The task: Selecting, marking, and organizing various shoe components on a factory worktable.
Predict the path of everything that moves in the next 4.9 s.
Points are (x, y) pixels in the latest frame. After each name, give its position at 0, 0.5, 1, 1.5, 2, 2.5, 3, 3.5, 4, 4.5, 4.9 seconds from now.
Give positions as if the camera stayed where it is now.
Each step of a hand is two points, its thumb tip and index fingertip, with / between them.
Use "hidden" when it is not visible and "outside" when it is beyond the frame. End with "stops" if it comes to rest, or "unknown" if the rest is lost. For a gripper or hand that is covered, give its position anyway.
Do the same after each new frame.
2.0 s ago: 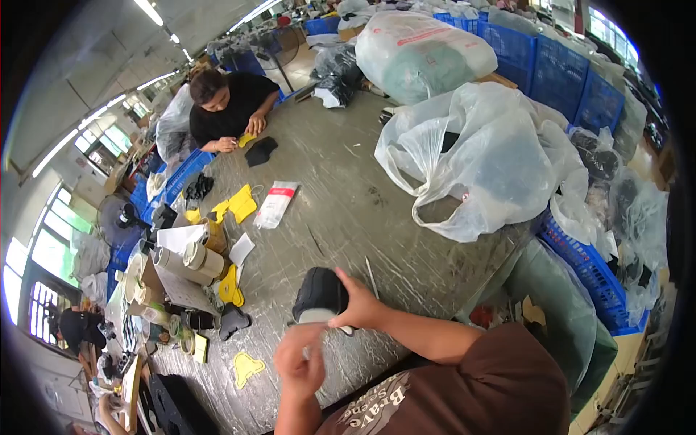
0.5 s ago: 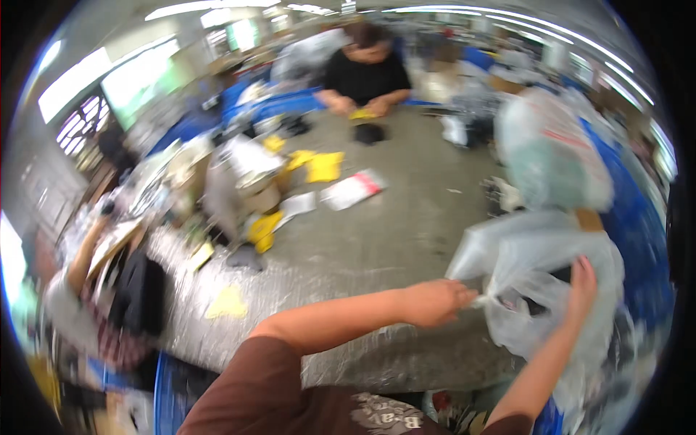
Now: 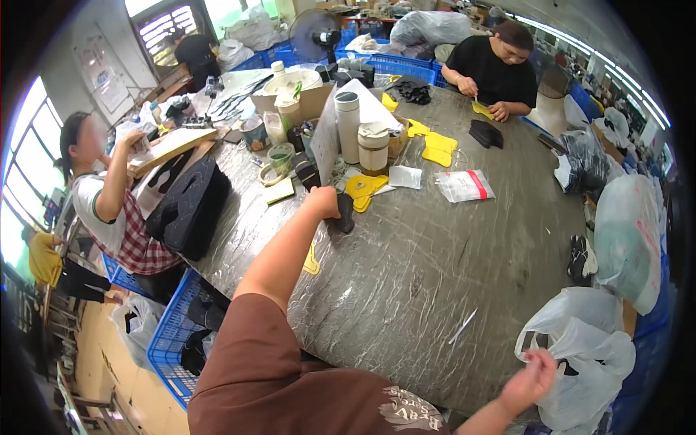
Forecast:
stack of gray and black heel pieces: (343, 213) (340, 260) (358, 278) (385, 309) (397, 302) (386, 293) (401, 284) (383, 324) (410, 301) (395, 315) (391, 308)
thin rubber band: hidden hidden hidden hidden hidden (389, 283) (420, 313) (389, 324) (408, 310) (397, 320) (392, 323)
left hand: (336, 212)/(328, 200) (355, 274)/(359, 261) (365, 309)/(371, 286) (384, 322)/(400, 292) (324, 213)/(324, 209) (383, 285)/(383, 284) (392, 332)/(410, 328) (400, 294)/(396, 294) (389, 293)/(390, 271) (392, 297)/(389, 295) (382, 277)/(380, 269)
right hand: (534, 360)/(535, 353) (381, 281)/(390, 256) (365, 299)/(382, 279) (395, 322)/(404, 313) (411, 315)/(414, 306) (391, 311)/(393, 294) (411, 299)/(413, 283) (382, 331)/(376, 320) (407, 310)/(416, 297) (446, 332)/(449, 326) (459, 326)/(466, 324)

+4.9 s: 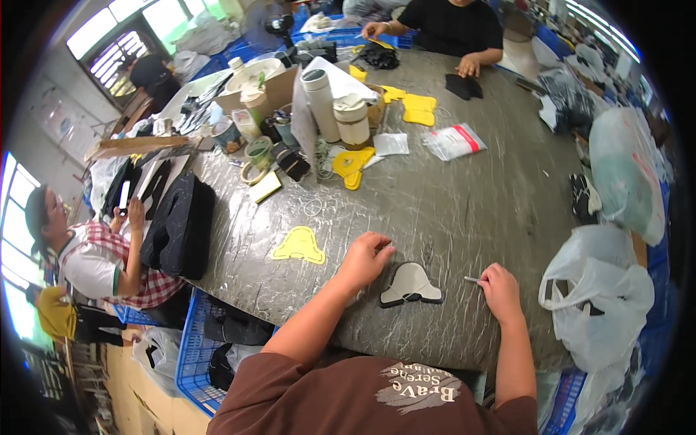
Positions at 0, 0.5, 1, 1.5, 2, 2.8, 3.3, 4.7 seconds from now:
thin silver pen: (475, 281) (413, 217) (416, 183) stops
black marker: hidden hidden (277, 121) (268, 136) (439, 268) (439, 286) (436, 287) (442, 288)
black marker cap: hidden hidden hidden hidden (399, 273) (408, 311) stops
left hand: (392, 251)/(387, 244) (357, 219)/(354, 216) (277, 129)/(271, 120) (238, 137)/(238, 133) (400, 290)/(397, 269) (406, 318)/(401, 305) stops
right hand: (478, 285)/(485, 282) (428, 247)/(429, 235) (449, 233)/(450, 232) (439, 234)/(444, 221) (427, 268)/(424, 267) (422, 282)/(427, 276) (419, 282)/(424, 281) (426, 281)/(430, 280)

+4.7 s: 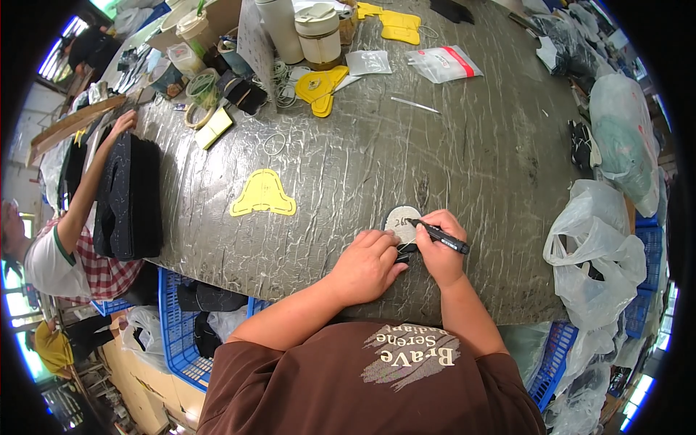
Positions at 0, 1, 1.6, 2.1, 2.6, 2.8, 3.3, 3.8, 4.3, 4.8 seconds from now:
stack of gray and black heel pieces: (403, 226) (435, 233) (437, 228) (436, 228) (436, 228) (437, 228) (439, 228) (444, 233) stops
black marker: (439, 236) (468, 261) (475, 234) (467, 233) (469, 234) (470, 233) (479, 231) (479, 259) (454, 276) (208, 58)
black marker cap: (402, 260) (393, 234) (433, 276) (432, 273) (431, 273) (432, 273) (431, 273) (416, 254) (424, 276) hidden
left hand: (402, 268)/(393, 256) (385, 242)/(390, 236) (428, 283)/(424, 266) (427, 283)/(425, 263) (428, 283)/(424, 264) (428, 282)/(424, 264) (428, 281)/(425, 264) (419, 269)/(415, 251) (415, 286)/(419, 269) (211, 80)/(206, 79)
right hand: (420, 227)/(425, 226) (454, 250)/(466, 240) (454, 230)/(458, 224) (444, 231)/(450, 229) (449, 227)/(454, 227) (450, 226)/(455, 227) (457, 223)/(462, 223) (467, 254)/(468, 251) (442, 272)/(448, 269) (472, 216)/(475, 215)

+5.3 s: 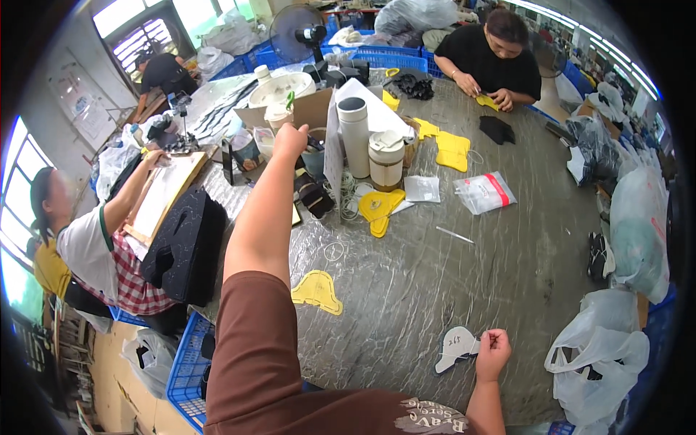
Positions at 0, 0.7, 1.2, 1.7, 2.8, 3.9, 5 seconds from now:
stack of gray and black heel pieces: (458, 347) (455, 342) (508, 298) (603, 259) stops
yellow heel template: (316, 291) (318, 288) (339, 294) (336, 301) (397, 283) (451, 309) (433, 321)
bundle of yellow templates: (380, 209) (380, 209) (380, 209) (380, 209) (380, 209) (379, 312) (384, 329)
left hand: (304, 127)/(292, 132) (298, 299)/(291, 277) (308, 281)/(304, 282) (314, 298)/(308, 296) (377, 279)/(371, 277) (340, 310)/(342, 315) (317, 240)/(313, 244)
right hand: (484, 335)/(486, 337) (466, 347)/(473, 328) (517, 312)/(526, 296) (608, 263)/(608, 263) (409, 300)/(407, 285) (467, 326)/(464, 318) (450, 333)/(460, 315)

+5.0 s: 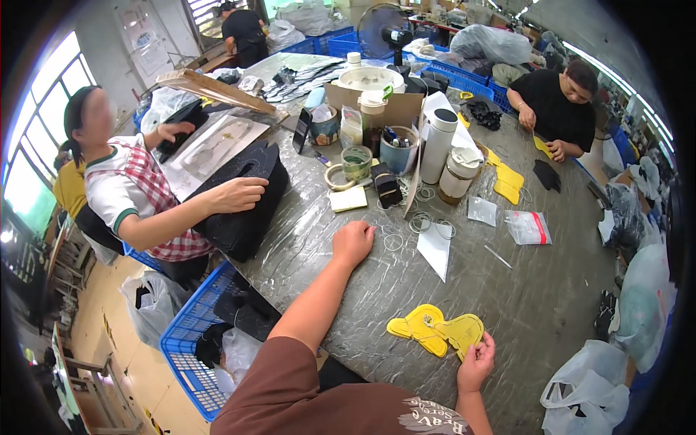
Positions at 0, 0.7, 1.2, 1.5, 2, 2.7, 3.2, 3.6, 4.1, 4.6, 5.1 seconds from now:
yellow heel template: (461, 332) (461, 324) (471, 321) (474, 316) (481, 316) stops
left hand: (373, 231)/(366, 233) (371, 232)/(358, 233) (377, 228)/(364, 229) (381, 228)/(370, 228) (384, 241)/(377, 242) (354, 285)/(356, 273) (338, 254)/(342, 243) (344, 245)/(346, 233) (429, 336)/(439, 340) (486, 424)/(508, 424) (486, 426)/(508, 425)
right hand: (472, 347)/(484, 332) (463, 339)/(474, 323) (475, 333)/(485, 318) (480, 329)/(491, 315) (480, 342)/(494, 328) outside outside outside outside outside outside

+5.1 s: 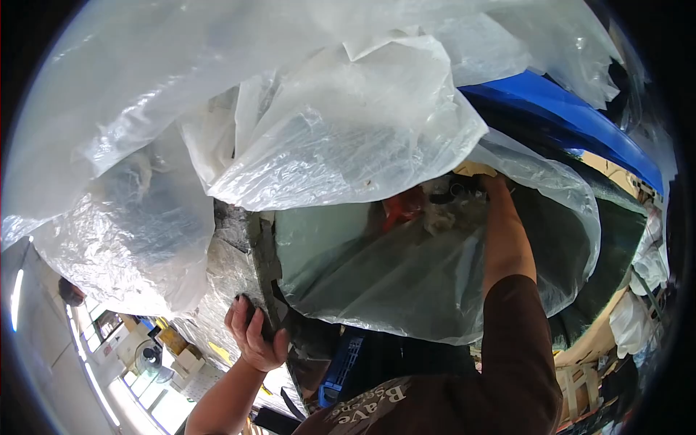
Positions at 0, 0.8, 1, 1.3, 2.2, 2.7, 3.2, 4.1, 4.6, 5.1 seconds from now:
yellow heel template: (220, 352) (220, 352) (220, 352) (220, 352) (222, 343) (220, 348) (221, 348) (221, 352) (233, 360) (231, 359)
black fabric scrap: (465, 187) (476, 222) (408, 291) (321, 397) (284, 391) (227, 354) (237, 343) (234, 344) (241, 334) (238, 335)
left hand: (279, 331)/(256, 310) (288, 306)/(271, 288) (291, 313)/(273, 301) (306, 404)/(313, 386) (288, 397)/(282, 389) (236, 359)/(226, 352) (247, 351)/(238, 339) (239, 354)/(236, 345) (243, 339)/(240, 336) (238, 338)/(238, 339)
right hand: (471, 161)/(481, 155) (509, 225)/(518, 227) (462, 278)/(473, 277) (327, 382)/(320, 382) (235, 322)/(222, 315) (238, 326)/(222, 322) (242, 332)/(228, 323) (241, 332)/(230, 326) (262, 350)/(252, 341) (263, 349)/(252, 342)

